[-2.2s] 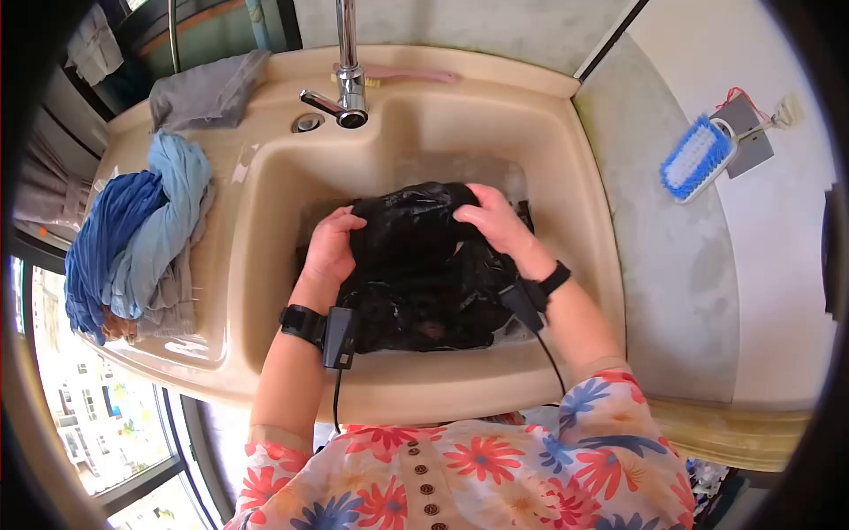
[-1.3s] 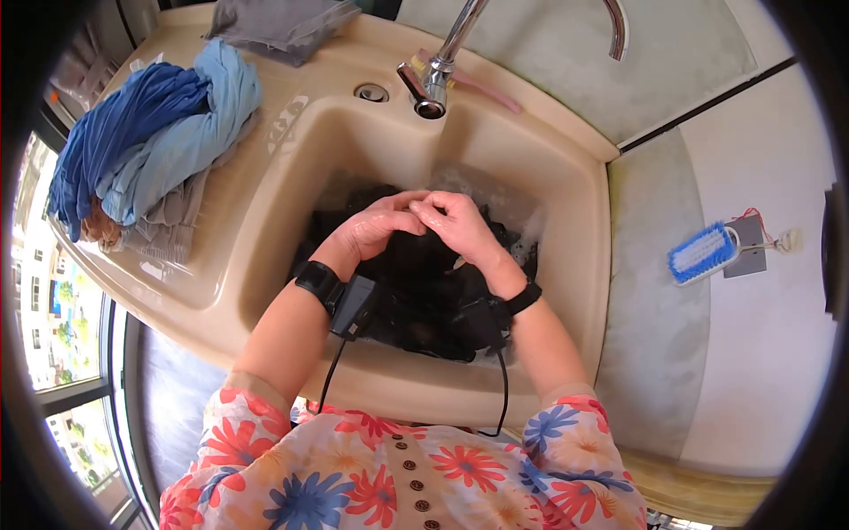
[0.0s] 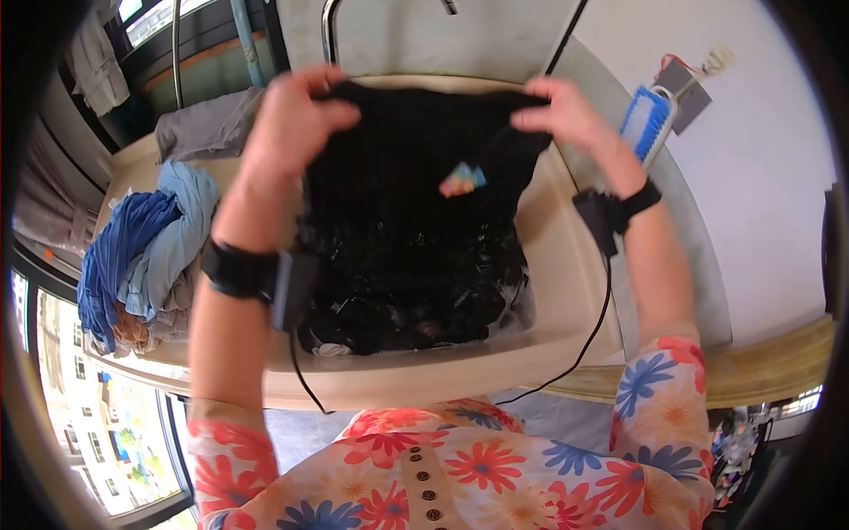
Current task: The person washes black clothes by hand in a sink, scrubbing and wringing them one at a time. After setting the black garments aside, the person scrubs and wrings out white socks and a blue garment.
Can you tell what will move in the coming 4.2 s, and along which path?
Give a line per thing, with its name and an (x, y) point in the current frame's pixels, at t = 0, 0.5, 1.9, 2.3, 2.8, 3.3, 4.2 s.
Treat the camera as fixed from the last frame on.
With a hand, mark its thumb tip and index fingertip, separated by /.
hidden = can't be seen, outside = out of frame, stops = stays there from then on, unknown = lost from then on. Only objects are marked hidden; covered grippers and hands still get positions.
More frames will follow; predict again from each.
black T-shirt with small colorful print: (414, 179) (450, 73) (431, 215) (423, 223) (458, 122) (455, 149) (441, 137)
left hand: (350, 107)/(350, 84) outside (400, 197)/(402, 189) (422, 223)/(420, 220) (338, 247)/(344, 244) (348, 255)/(348, 246) (359, 262)/(353, 234)
right hand: (517, 118)/(519, 100) outside (451, 197)/(454, 189) (441, 248)/(438, 230) outside (503, 74)/(496, 56) (495, 44)/(487, 34)

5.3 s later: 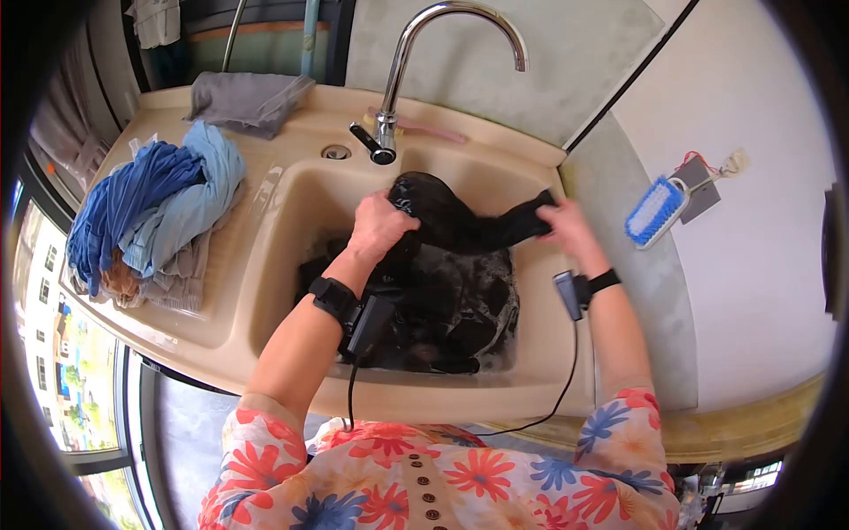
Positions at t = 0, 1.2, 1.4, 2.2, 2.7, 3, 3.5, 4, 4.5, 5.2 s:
black T-shirt with small colorful print: (444, 219) (423, 280) (435, 263) (445, 310) (445, 276) (446, 259) (442, 232) (427, 238) (448, 300) (383, 291)
left hand: (417, 220)/(404, 204) (411, 246)/(440, 252) (420, 221)/(471, 226) (423, 334)/(416, 317) (408, 277)/(466, 284) (433, 292)/(449, 286) (398, 280)/(379, 242) (371, 209)/(381, 214) (457, 311)/(465, 293) (356, 247)/(366, 245)
right hand: (537, 210)/(546, 195) (452, 280)/(452, 249) (490, 270)/(452, 281) (430, 277)/(438, 275) (513, 208)/(447, 202) (472, 210)/(460, 209) (455, 211)/(453, 209) (457, 233)/(448, 224) (431, 278)/(421, 279) (395, 275)/(378, 279)

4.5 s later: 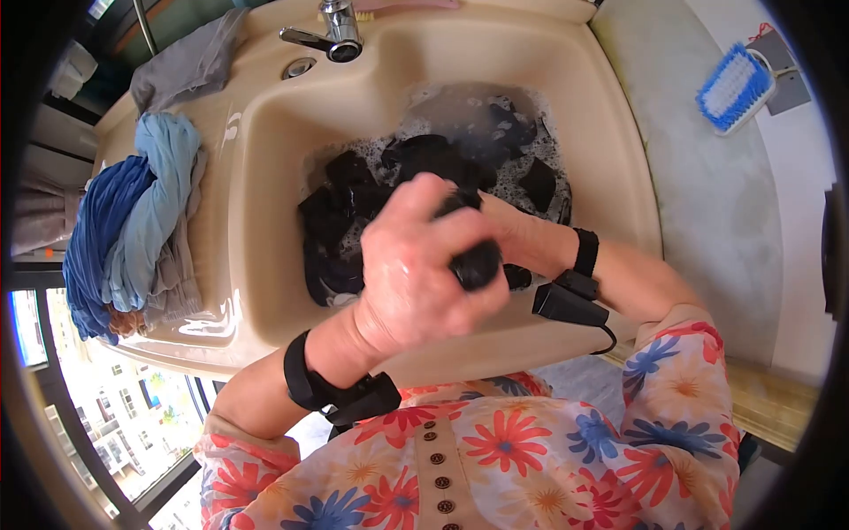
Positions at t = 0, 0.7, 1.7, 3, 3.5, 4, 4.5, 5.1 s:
black T-shirt with small colorful print: (467, 238) (387, 225) (416, 257) (414, 269) (305, 172) (227, 112) (232, 111) (213, 105)
black garment with white logo: hidden hidden hidden hidden (512, 245) (512, 245) (517, 194) (515, 218)
left hand: (480, 262)/(488, 235) (331, 183)/(350, 171) (397, 227)/(466, 236) (410, 215)/(428, 218) (299, 155)/(276, 117) (221, 84)/(225, 45) (216, 110)/(223, 95) (352, 160)/(359, 142)
right hand: (438, 205)/(426, 207) (393, 203)/(374, 213) (479, 79)/(396, 88) (394, 140)/(401, 128) (436, 169)/(438, 159) (510, 205)/(515, 156) (517, 159)/(515, 142) (510, 186)/(500, 160)

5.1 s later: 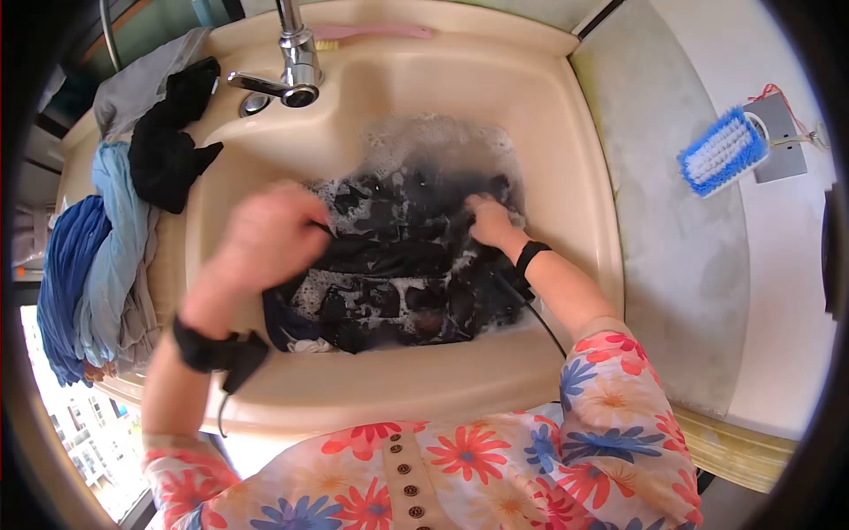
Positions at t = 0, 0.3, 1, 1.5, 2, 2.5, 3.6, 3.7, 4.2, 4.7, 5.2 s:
black garment with white logo: (475, 265) (464, 220) (442, 192) (426, 238) (418, 222) (423, 228) (390, 265) (386, 263) (392, 219) (395, 248) (406, 223)
left hand: (305, 228)/(313, 206) (390, 285)/(394, 252) (372, 209)/(371, 190) (399, 253)/(412, 212) (386, 175)/(400, 183) (342, 230)/(349, 190) (330, 264)/(333, 244) (352, 241)/(352, 210) (322, 163)/(323, 138) (338, 252)/(346, 245) (335, 177)/(341, 170)
right hand: (471, 229)/(461, 201) (497, 176)/(477, 159) (549, 145)/(521, 130) (451, 238)/(447, 199) (416, 200)/(412, 178) (503, 160)/(490, 149) (441, 212)/(441, 189) (426, 219)/(430, 199) (509, 115)/(497, 96) (436, 199)/(433, 189) (472, 145)/(470, 138)

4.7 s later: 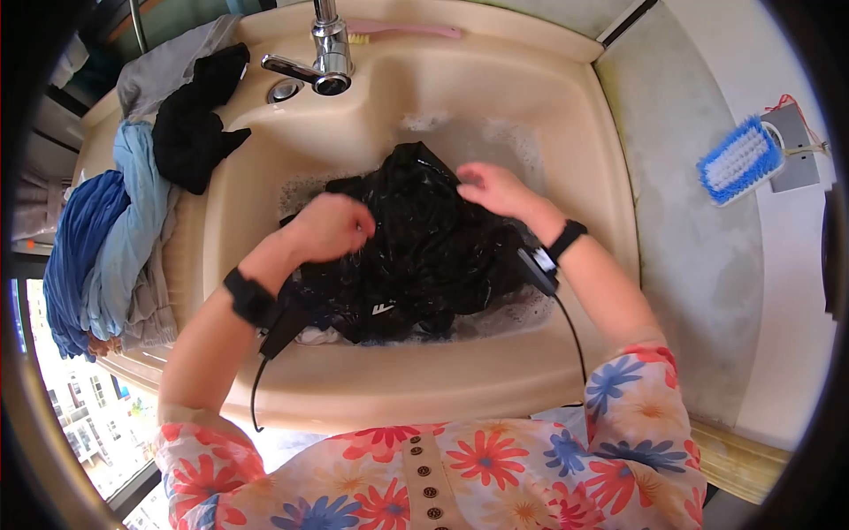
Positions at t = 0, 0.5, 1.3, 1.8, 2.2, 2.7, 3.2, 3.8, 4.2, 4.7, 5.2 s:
black garment with white logo: (418, 238) (431, 216) (408, 253) (406, 220) (418, 253) (421, 228) (392, 216) (407, 251) (424, 251) (410, 230) (404, 223)
left hand: (361, 240)/(369, 233) (361, 167)/(367, 160) (374, 231)/(373, 204) (343, 213)/(360, 186) (384, 240)/(385, 227) (331, 178)/(331, 178) (234, 189)/(244, 169) (373, 309)/(382, 281) (357, 278)/(365, 264) (386, 255)/(376, 230) (338, 168)/(347, 169)
right hand: (461, 195)/(458, 185) (499, 142)/(497, 136) (466, 209)/(464, 185) (540, 162)/(533, 145) (480, 222)/(494, 211) (561, 147)/(558, 139) (608, 144)/(608, 132) (478, 226)/(485, 204) (517, 207)/(513, 205) (461, 224)/(465, 198) (504, 104)/(494, 115)

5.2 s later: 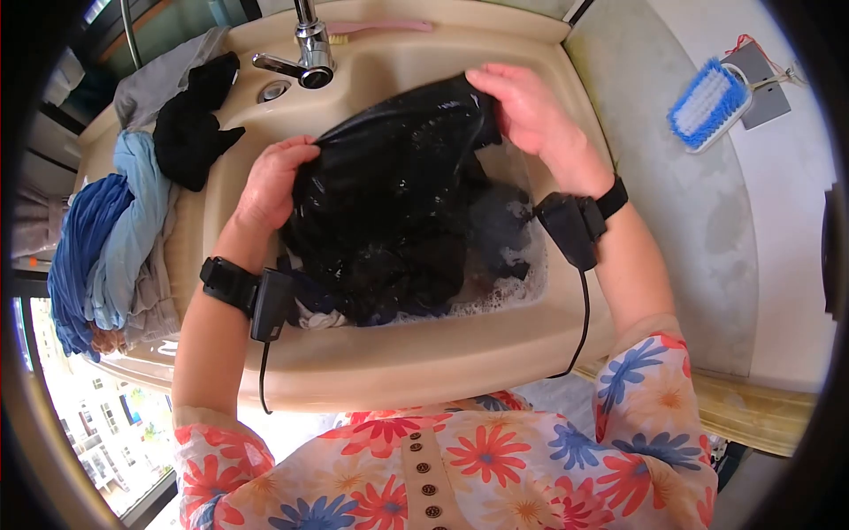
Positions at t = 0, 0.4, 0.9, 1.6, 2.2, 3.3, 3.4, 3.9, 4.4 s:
black garment with white logo: (387, 192) (390, 201) (354, 205) (383, 221) (383, 159) (342, 157) (345, 148) (351, 147) (332, 227)
left hand: (325, 148)/(333, 150) (367, 174)/(371, 168) (263, 135)/(293, 132) (332, 239)/(341, 195) (305, 158)/(299, 123) (211, 138)/(226, 123) (201, 129)/(217, 115) (186, 102)/(207, 89) (310, 151)/(324, 83)
right hand: (468, 76)/(461, 87) (359, 64)/(354, 68) (417, 184)/(418, 174) (437, 193)/(446, 156) (473, 94)/(456, 80) (509, 39)/(498, 40) (537, 16)/(525, 18) (591, 32)/(580, 34) (529, 93)/(513, 76)

